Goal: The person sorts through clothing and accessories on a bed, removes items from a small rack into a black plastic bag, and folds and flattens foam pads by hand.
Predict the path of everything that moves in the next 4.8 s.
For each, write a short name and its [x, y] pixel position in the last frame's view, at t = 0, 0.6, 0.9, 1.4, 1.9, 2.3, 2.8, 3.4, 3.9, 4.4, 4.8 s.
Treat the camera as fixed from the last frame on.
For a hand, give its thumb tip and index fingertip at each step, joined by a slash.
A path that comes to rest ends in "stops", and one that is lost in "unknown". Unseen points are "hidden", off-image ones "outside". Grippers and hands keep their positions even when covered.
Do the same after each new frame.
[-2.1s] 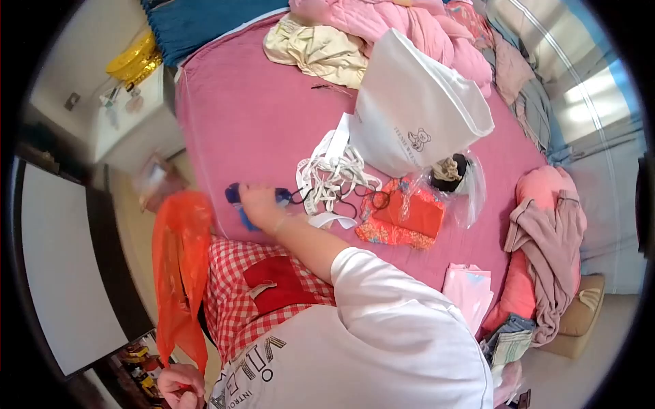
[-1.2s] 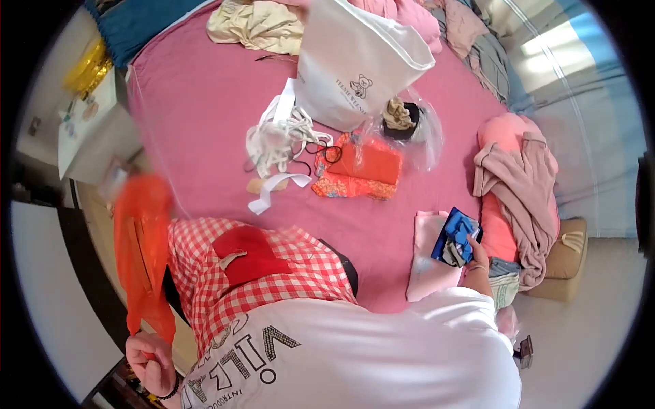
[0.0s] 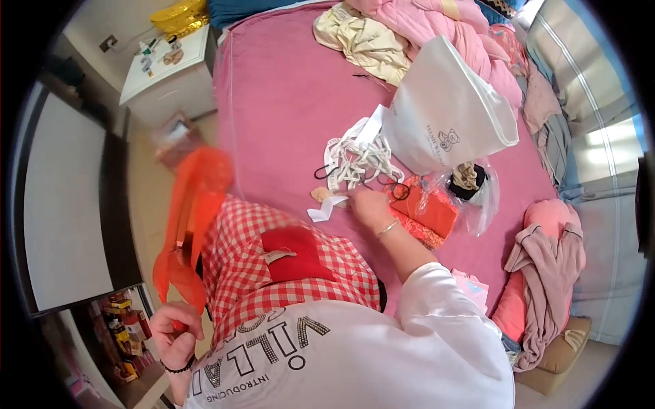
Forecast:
orange plastic bag: [191, 215] [190, 213] [199, 209] [203, 208] [171, 220] [158, 221] [172, 213] [183, 193] [197, 175] [139, 145] [104, 123]
white ribbon strip: [330, 206] [344, 128] [344, 128] [344, 128] [344, 128] [344, 128] [344, 128] [344, 128] [349, 129] [319, 117] hidden
small beige fabric piece: [321, 194] [321, 194] [338, 209] [436, 289] [433, 294] hidden hidden hidden hidden hidden hidden
tangle of white elastic cords: [358, 162] [358, 162] [358, 162] [358, 162] [358, 162] [358, 162] [358, 162] [358, 162] [368, 145] [332, 117] hidden
black elastic loops: [374, 184] [374, 184] [374, 184] [374, 184] [374, 184] [374, 184] [374, 184] [374, 184] [373, 158] hidden hidden
left hand: [188, 338]/[187, 320] [191, 335]/[190, 318] [191, 332]/[191, 315] [191, 324]/[192, 306] [192, 329]/[187, 317] [192, 339]/[187, 324] [139, 316]/[149, 307] [126, 311]/[132, 304] [121, 282]/[127, 280] [72, 230]/[79, 220] [77, 152]/[84, 144]
right hand: [350, 200]/[354, 198] [335, 188]/[339, 177] [346, 222]/[349, 218] [433, 301]/[439, 298] [434, 278]/[440, 279] [237, 198]/[235, 192] [218, 187]/[221, 181] [311, 201]/[300, 180] [374, 179]/[374, 171] [268, 148]/[251, 119] [268, 139]/[257, 107]

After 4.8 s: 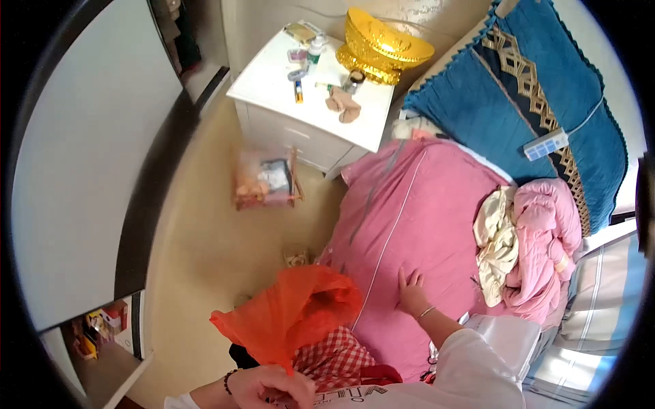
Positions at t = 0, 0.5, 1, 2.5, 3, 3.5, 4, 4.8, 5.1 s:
orange plastic bag: [292, 310] [359, 242] [471, 280] [484, 259] [466, 256] [468, 253] [502, 286] stops
pair of beige nylon socks: [343, 103] [343, 103] [343, 103] [343, 103] [345, 107] [399, 185] [414, 276] [407, 292] [412, 283]
left hand: outside outside outside/[535, 405] [371, 217]/[368, 210] [350, 111]/[349, 99] [406, 178]/[408, 171] [425, 280]/[427, 260] [412, 290]/[412, 277] [411, 294]/[413, 282]
right hand: [395, 313]/[402, 271] [400, 286]/[392, 270] [432, 212]/[414, 209] [422, 251]/[422, 245] [404, 236]/[410, 248] [402, 238]/[406, 246] [436, 279]/[433, 269] [455, 290]/[451, 285] [436, 289]/[427, 284]

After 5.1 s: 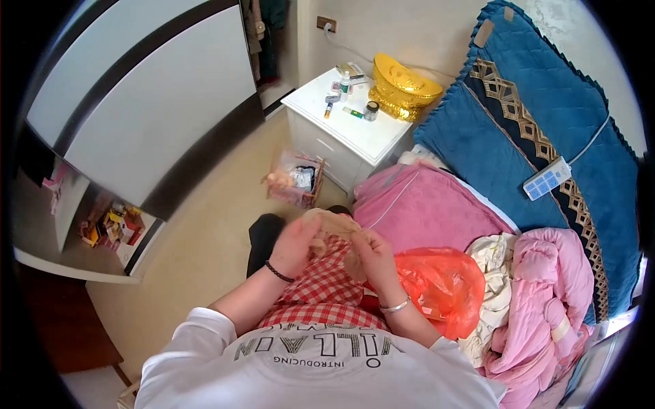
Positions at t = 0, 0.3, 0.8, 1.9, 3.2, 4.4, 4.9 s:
pair of beige nylon socks: [335, 229] [350, 232] [341, 224] [320, 235] [340, 248] [342, 249] [328, 250]
left hand: [320, 221]/[329, 217] [310, 218]/[317, 223] [295, 221]/[299, 205] [302, 226]/[315, 217] [320, 262]/[335, 233] [324, 244]/[332, 243] [312, 234]/[325, 234]
right hand: [351, 240]/[347, 236] [387, 224]/[374, 223] [393, 225]/[383, 224] [327, 271]/[323, 267] [349, 245]/[344, 252] [375, 229]/[371, 221] [352, 258]/[347, 237]

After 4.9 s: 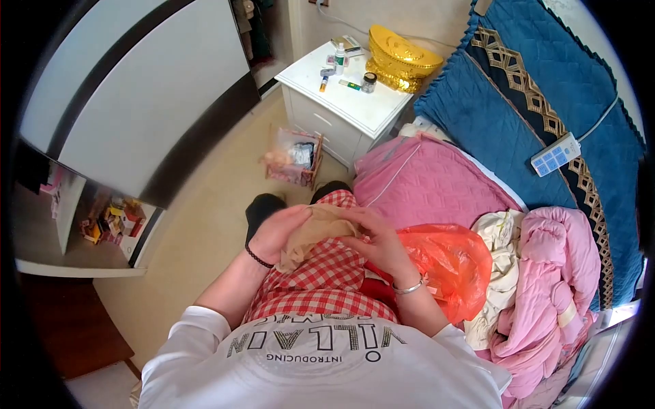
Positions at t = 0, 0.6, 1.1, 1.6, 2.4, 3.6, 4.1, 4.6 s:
pair of beige nylon socks: [319, 229] [361, 215] [302, 239] [339, 230] [339, 218] [350, 148] [363, 101] [364, 102]
left hand: [305, 212]/[320, 212] [276, 186]/[289, 191] [263, 185]/[278, 189] [310, 243]/[310, 226] [324, 227]/[328, 222] [306, 197]/[316, 205] [295, 164]/[293, 171] [282, 161]/[283, 161]
right hand: [349, 236]/[343, 214] [404, 204]/[401, 191] [323, 243]/[315, 236] [373, 221]/[368, 222] [369, 209]/[369, 195] [359, 146]/[356, 138] [355, 113]/[359, 102] [356, 114]/[360, 101]

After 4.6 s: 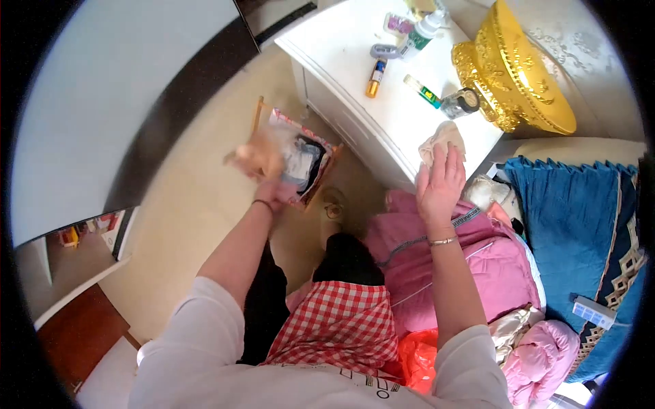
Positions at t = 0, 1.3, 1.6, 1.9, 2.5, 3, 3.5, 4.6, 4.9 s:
orange plastic bag: [418, 358] [452, 398] [427, 360] [436, 329] [434, 383] stops
pair of beige nylon socks: [443, 143] [456, 167] stops
small wooden rack with floral fabric basket: [290, 158] [333, 341] [407, 377] [472, 396] [492, 348] [490, 362] stops
light blue plastic mailer bag: [301, 161] outside outside outside [495, 365] outside [480, 408] outside outside
stack of peach foam pads: hidden hidden hidden hidden [506, 400] outside outside outside outside
loose peach foam pads: [259, 157] outside outside outside [488, 400] outside stops
left hand: [282, 182]/[284, 179] outside outside outside [473, 406]/[474, 397] outside outside outside outside
right hand: [424, 168]/[440, 145] [479, 392]/[492, 382] [444, 362]/[449, 353] [460, 325]/[465, 322] [444, 372]/[452, 367] outside [489, 400]/[493, 396] outside outside

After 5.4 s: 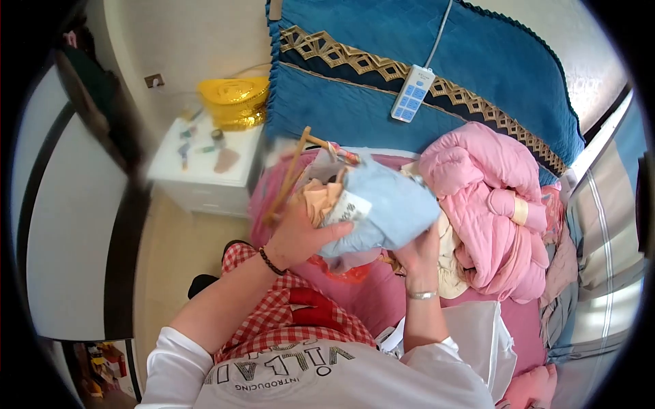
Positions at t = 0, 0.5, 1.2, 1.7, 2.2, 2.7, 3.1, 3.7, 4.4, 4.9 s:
light blue plastic mailer bag: [381, 210] [390, 243] [408, 210] [450, 209] [386, 246] [358, 324] [427, 408] hidden hidden hidden
stack of peach foam pads: [323, 200] [351, 240] [345, 207] [351, 213] [336, 208] [336, 208] [336, 208] [336, 208] [336, 208] [339, 189]
loose peach foam pads: [300, 194] [300, 194] [300, 194] [300, 194] [300, 194] [300, 194] [300, 194] [300, 194] [300, 194] [292, 180]
left hand: [350, 230]/[348, 198] [363, 246]/[361, 212] [319, 206]/[307, 174] [355, 237]/[348, 178] [368, 291]/[379, 243] [353, 347]/[365, 330] [355, 312]/[367, 305] [341, 260]/[343, 252] [333, 260]/[341, 242] [318, 224]/[327, 213]
right hand: [424, 211]/[404, 197] [388, 216]/[380, 202] [433, 205]/[422, 198] [440, 202]/[429, 184] [390, 234]/[361, 212] [352, 324]/[362, 304] outside [464, 368]/[459, 365] [388, 285]/[389, 284] [381, 217]/[379, 216]

